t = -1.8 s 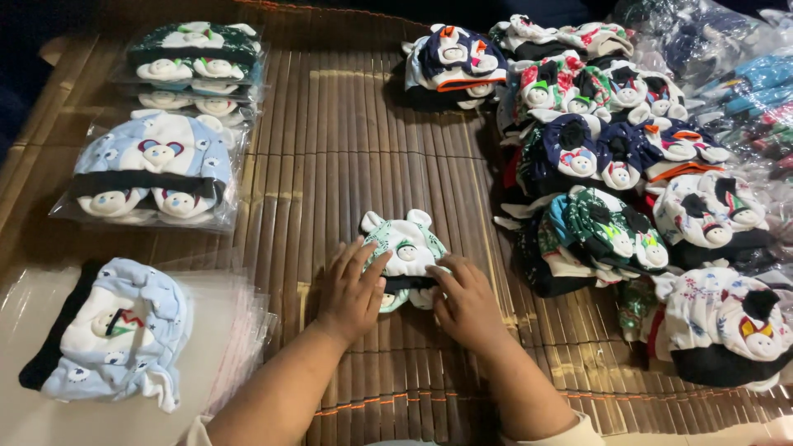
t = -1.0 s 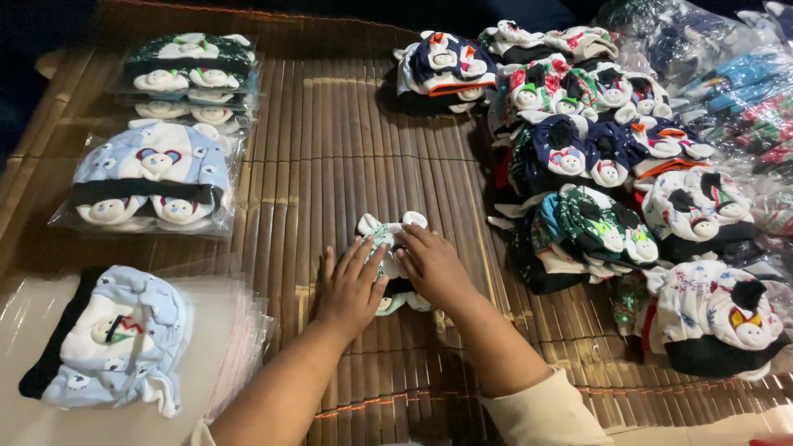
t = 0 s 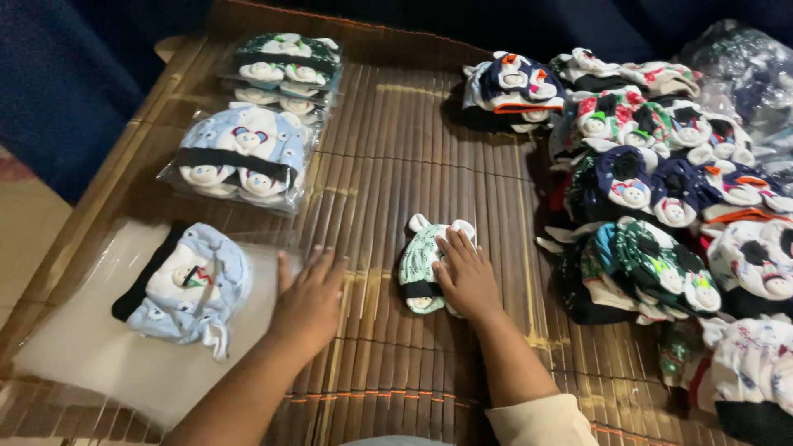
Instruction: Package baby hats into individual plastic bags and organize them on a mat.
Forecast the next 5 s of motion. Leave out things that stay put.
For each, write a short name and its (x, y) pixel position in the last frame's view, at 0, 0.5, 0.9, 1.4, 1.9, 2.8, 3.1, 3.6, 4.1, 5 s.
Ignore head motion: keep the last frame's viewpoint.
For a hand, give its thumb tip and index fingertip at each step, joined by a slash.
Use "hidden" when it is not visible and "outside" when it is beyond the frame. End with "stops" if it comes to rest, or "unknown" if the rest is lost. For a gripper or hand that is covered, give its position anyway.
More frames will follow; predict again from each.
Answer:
mint green leaf-print baby hat set: (434, 265) (434, 266) (443, 271) (443, 271) (443, 271) (443, 276) (481, 285) (489, 277) (479, 273) (498, 267)
clear plastic bag: hidden hidden (241, 333) (266, 334) (348, 318) (343, 290) (355, 289) (376, 289) (375, 269) (372, 257)
left hand: (334, 295)/(344, 262) (266, 327)/(266, 292) (272, 316)/(275, 283) (267, 317)/(254, 276) (281, 330)/(277, 283) (383, 311)/(369, 279) (394, 309)/(419, 269) (405, 333)/(437, 315) (422, 323)/(421, 287) (417, 306)/(411, 286)
right hand: (434, 266)/(437, 239) (425, 263)/(436, 235) (300, 321)/(288, 280) (337, 300)/(323, 296) (421, 285)/(406, 285) (463, 284)/(487, 274) (503, 284)/(517, 265) (520, 273)/(516, 243) (464, 303)/(471, 276) (495, 318)/(497, 282)

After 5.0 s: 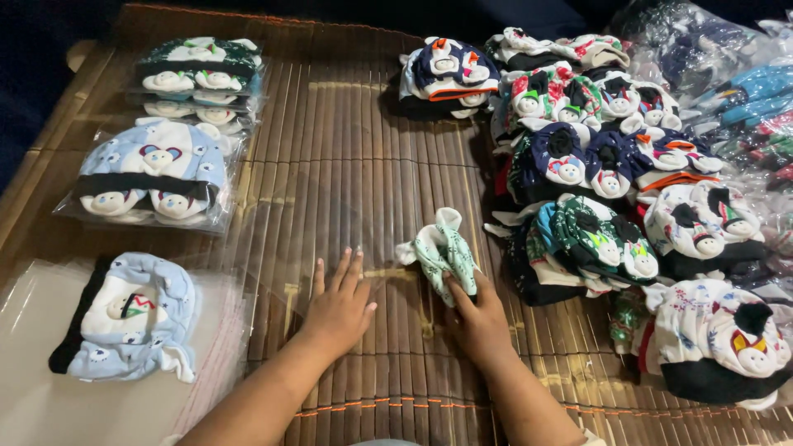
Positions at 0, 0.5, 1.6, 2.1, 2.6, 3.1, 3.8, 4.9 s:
mint green leaf-print baby hat set: (446, 258) (464, 268) (438, 302) (438, 295) (422, 296) (425, 299) (424, 269) (414, 260)
clear plastic bag: (322, 263) (321, 248) (341, 248) (337, 250) (348, 250) (373, 249) (401, 241) (405, 244)
left hand: (373, 307)/(365, 287) (368, 284)/(370, 276) (382, 302)/(392, 283) (381, 308)/(392, 279) (390, 302)/(402, 279) (414, 291)/(418, 254) (446, 310)/(468, 274) (456, 315)/(468, 274)
right hand: (451, 309)/(446, 273) (479, 314)/(491, 271) (465, 335)/(472, 291) (463, 323)/(475, 282) (437, 336)/(443, 291) (440, 342)/(448, 295) (443, 333)/(452, 298) (439, 329)/(448, 298)

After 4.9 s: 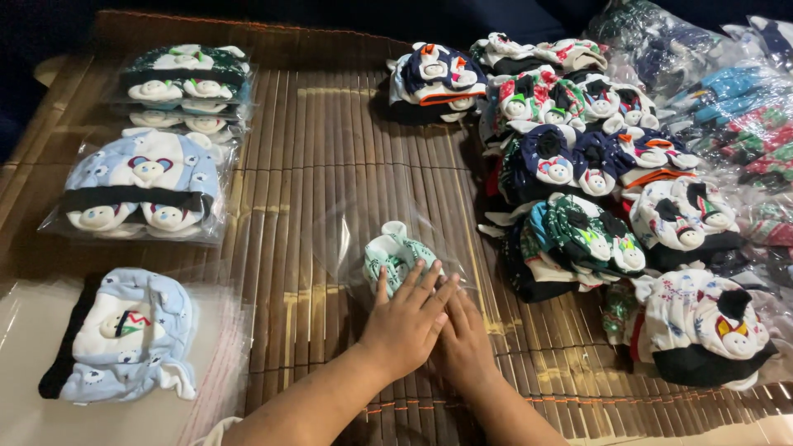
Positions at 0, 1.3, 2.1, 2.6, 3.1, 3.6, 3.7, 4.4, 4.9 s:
mint green leaf-print baby hat set: (400, 263) (373, 226) (376, 226) (384, 250) (384, 260) stops
clear plastic bag: (390, 248) (388, 245) (389, 254) (387, 276) (384, 293) stops
left hand: (443, 315)/(453, 275) (451, 315)/(464, 279) (360, 282)/(332, 257) (331, 293)/(322, 269) (379, 260)/(377, 220) (381, 267)/(377, 227) (381, 267)/(378, 226) (325, 311)/(320, 309) (323, 316)/(325, 314)
right hand: (427, 330)/(435, 300) (372, 271)/(373, 237) (462, 247)/(465, 249) (452, 299)/(454, 306) (388, 251)/(387, 226) (387, 260)/(386, 230) (387, 260)/(386, 229) (449, 306)/(449, 307) (441, 314)/(441, 314)

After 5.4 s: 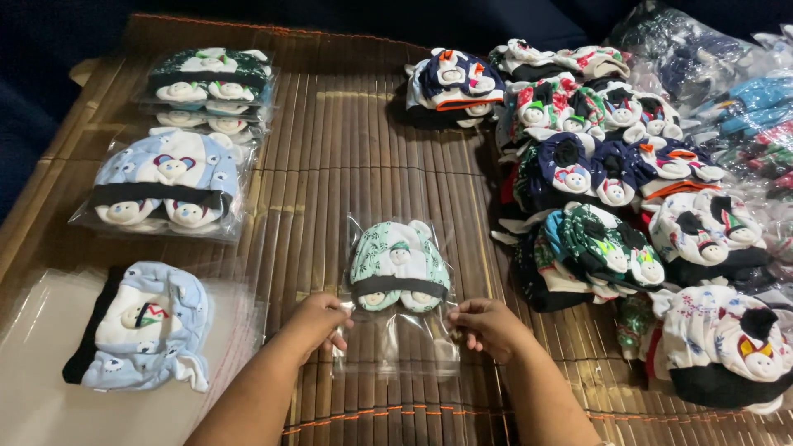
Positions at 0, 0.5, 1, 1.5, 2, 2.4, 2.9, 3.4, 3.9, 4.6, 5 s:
mint green leaf-print baby hat set: (399, 265) (404, 266) (407, 254) (401, 261) (397, 272) (400, 275) (395, 279) stops
clear plastic bag: (399, 294) (404, 282) (407, 257) (401, 264) (397, 274) (400, 278) (395, 281) stops
left hand: (347, 314)/(344, 310) (342, 303)/(347, 300) (348, 297)/(348, 293) (341, 303)/(341, 291) (341, 295)/(332, 305) (347, 261)/(339, 268) (345, 267)/(336, 272) (337, 264)/(333, 269) (387, 274)/(383, 238) stops
right hand: (453, 317)/(454, 316) (469, 304)/(466, 302) (467, 306)/(469, 297) (454, 303)/(455, 303) (450, 307)/(457, 309) (452, 280)/(455, 285) (452, 279)/(458, 282) (447, 274)/(453, 275) (395, 276)/(396, 246) (392, 273)/(391, 243) (392, 270)/(391, 242)

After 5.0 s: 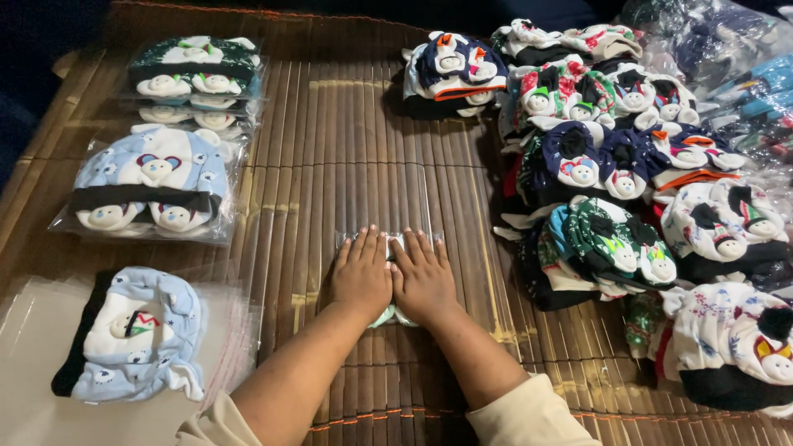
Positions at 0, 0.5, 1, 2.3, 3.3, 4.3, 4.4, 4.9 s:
mint green leaf-print baby hat set: (392, 278) (392, 278) (390, 280) (382, 283) (330, 262) (165, 173) stops
clear plastic bag: (392, 279) (392, 279) (390, 281) (383, 284) (330, 264) (166, 175) stops
left hand: (387, 267)/(382, 235) (386, 269)/(382, 235) (386, 267)/(374, 233) (326, 293)/(315, 306) (292, 266)/(283, 230) (183, 248)/(181, 179) (167, 244)/(182, 189) (167, 227)/(173, 187)
right hand: (394, 268)/(393, 240) (394, 269)/(393, 241) (392, 270)/(399, 236) (385, 335)/(378, 283) (386, 352)/(394, 295) (379, 356)/(387, 304) stops

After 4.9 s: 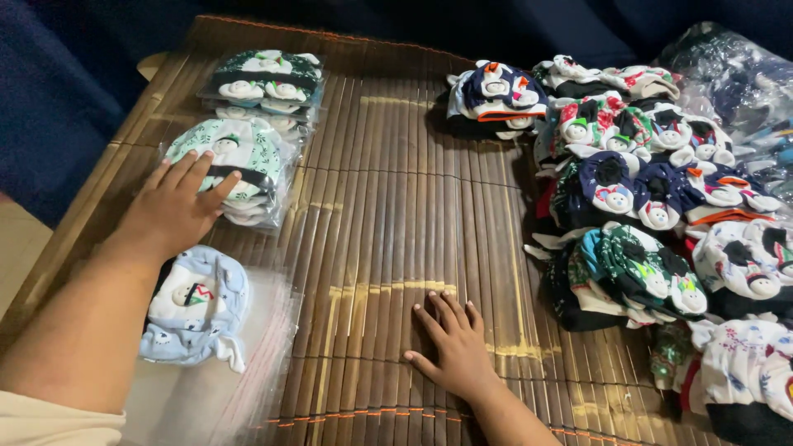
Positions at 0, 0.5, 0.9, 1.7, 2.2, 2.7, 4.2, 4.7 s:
hat stack with navy and orange booties: (496, 99) (496, 99) (496, 99) (496, 99) (486, 86) (494, 83) (510, 183) (508, 185)
left hand: (221, 211)/(233, 174) (230, 222)/(251, 170) (393, 254)/(401, 216) (421, 262)/(414, 229) (419, 259)/(412, 221) (419, 252)/(412, 216) (427, 256)/(421, 226) (423, 261)/(418, 229)
right hand: (407, 354)/(417, 305) (407, 352)/(420, 303) (420, 343)/(424, 307) (486, 155)/(498, 105) (484, 117)/(465, 82) (485, 106)/(475, 80) (496, 201)/(491, 188) (519, 234)/(519, 176)

